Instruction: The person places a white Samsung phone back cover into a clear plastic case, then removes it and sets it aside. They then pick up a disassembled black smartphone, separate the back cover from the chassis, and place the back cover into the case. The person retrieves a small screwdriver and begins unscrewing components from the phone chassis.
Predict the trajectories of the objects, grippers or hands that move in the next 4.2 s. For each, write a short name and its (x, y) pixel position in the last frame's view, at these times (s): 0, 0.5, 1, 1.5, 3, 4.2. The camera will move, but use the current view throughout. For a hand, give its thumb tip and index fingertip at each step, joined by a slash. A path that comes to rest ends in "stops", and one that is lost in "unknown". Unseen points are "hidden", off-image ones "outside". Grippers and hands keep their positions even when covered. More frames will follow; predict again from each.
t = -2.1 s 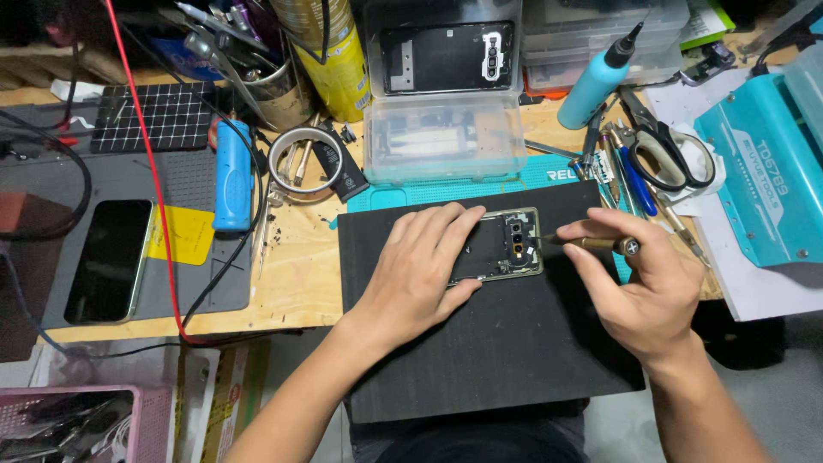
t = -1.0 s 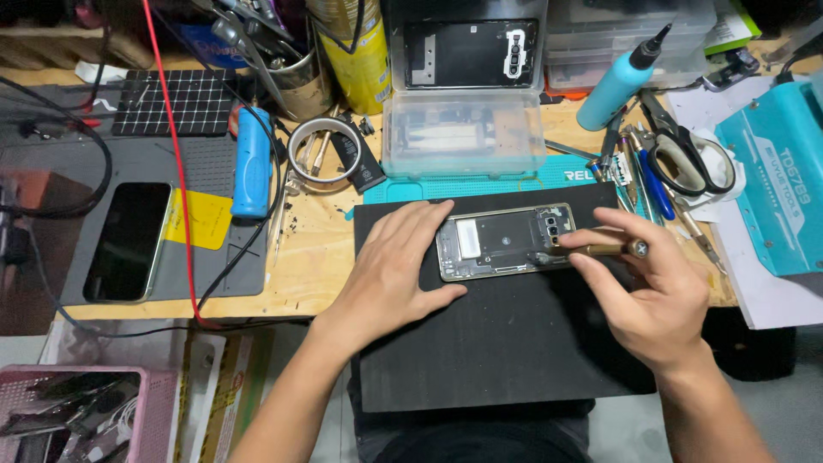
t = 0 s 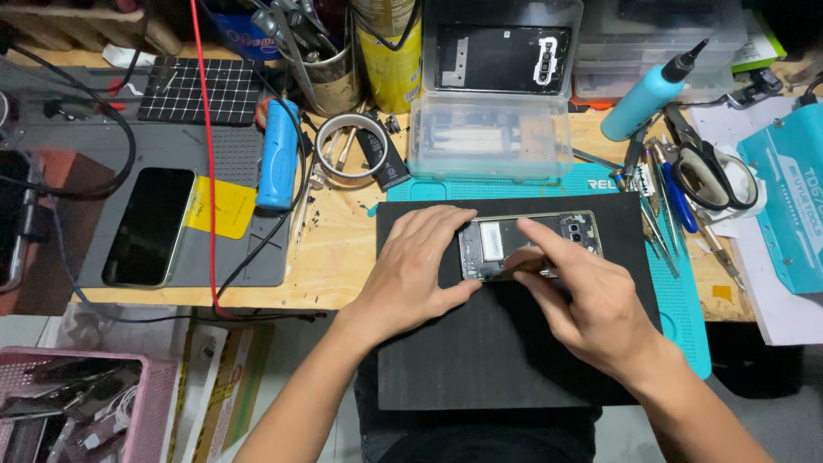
small bronze precision screwdriver: (526, 260) (492, 261) hidden hidden hidden hidden
left hand: (473, 284)/(471, 211) (474, 283)/(468, 208) (470, 281)/(468, 209) (468, 282)/(465, 213) (469, 279)/(470, 221) (487, 279)/(479, 250)
right hand: (521, 278)/(522, 221) (494, 270)/(481, 235) (498, 264)/(495, 218) (494, 265)/(484, 223) (494, 268)/(501, 227) (495, 274)/(498, 227)

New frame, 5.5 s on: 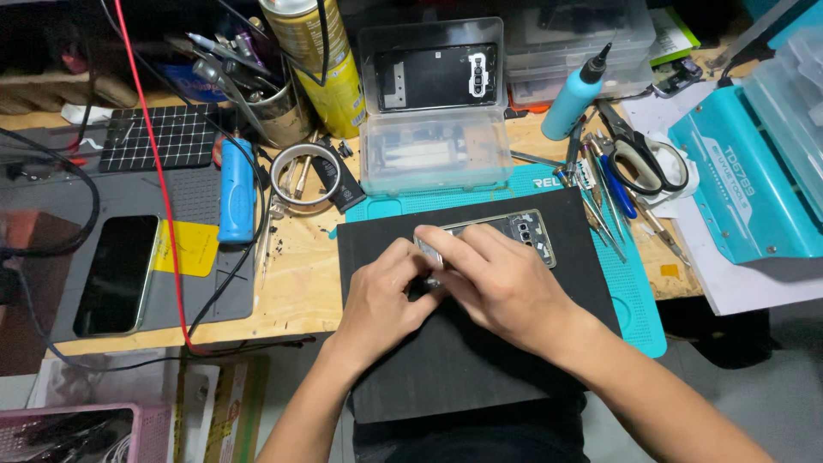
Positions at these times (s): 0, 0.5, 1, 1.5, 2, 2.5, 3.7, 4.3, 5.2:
small bronze precision screwdriver: hidden hidden hidden hidden hidden hidden (472, 253) (473, 259) (495, 251)
left hand: (443, 289)/(432, 270) (443, 289)/(432, 267) (425, 247)/(429, 231) (441, 229)/(445, 219) (435, 287)/(442, 262) (449, 288)/(444, 275) (438, 293)/(436, 264) (439, 293)/(437, 263) (453, 274)/(449, 275)
right hand: (443, 278)/(423, 229) (448, 276)/(430, 224) (452, 275)/(433, 223) (455, 277)/(437, 225) (455, 283)/(432, 230) (470, 266)/(458, 214) (468, 271)/(464, 221) (472, 274)/(469, 229) (489, 269)/(492, 219)

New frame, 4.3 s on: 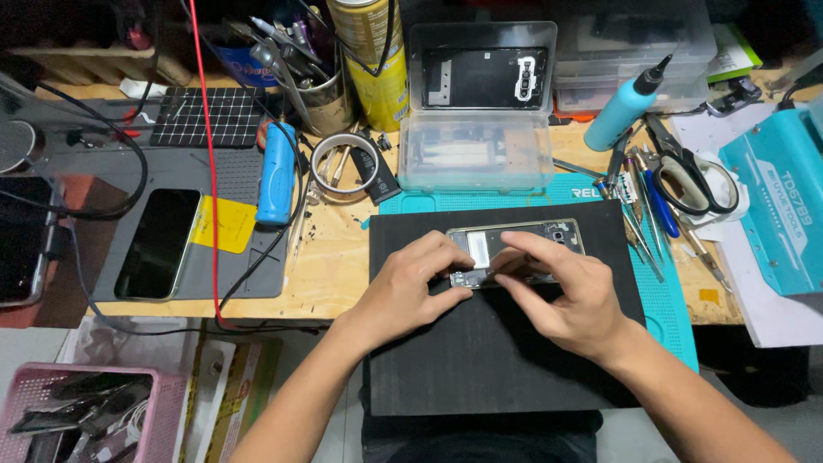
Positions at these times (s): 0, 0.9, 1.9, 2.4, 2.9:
disassembled black smartphone chassis: (514, 253) (516, 254) (516, 254) (516, 254) (531, 257)
small bronze precision screwdriver: (507, 264) (530, 258) (606, 213) (634, 182) (583, 215)
left hand: (467, 295)/(468, 265) (482, 278)/(478, 279) (497, 134)/(500, 128) (518, 141)/(509, 119) (521, 298)/(528, 227)
right hand: (503, 279)/(507, 233) (521, 276)/(530, 225) (583, 224)/(623, 172) (613, 194)/(666, 128) (580, 230)/(590, 197)

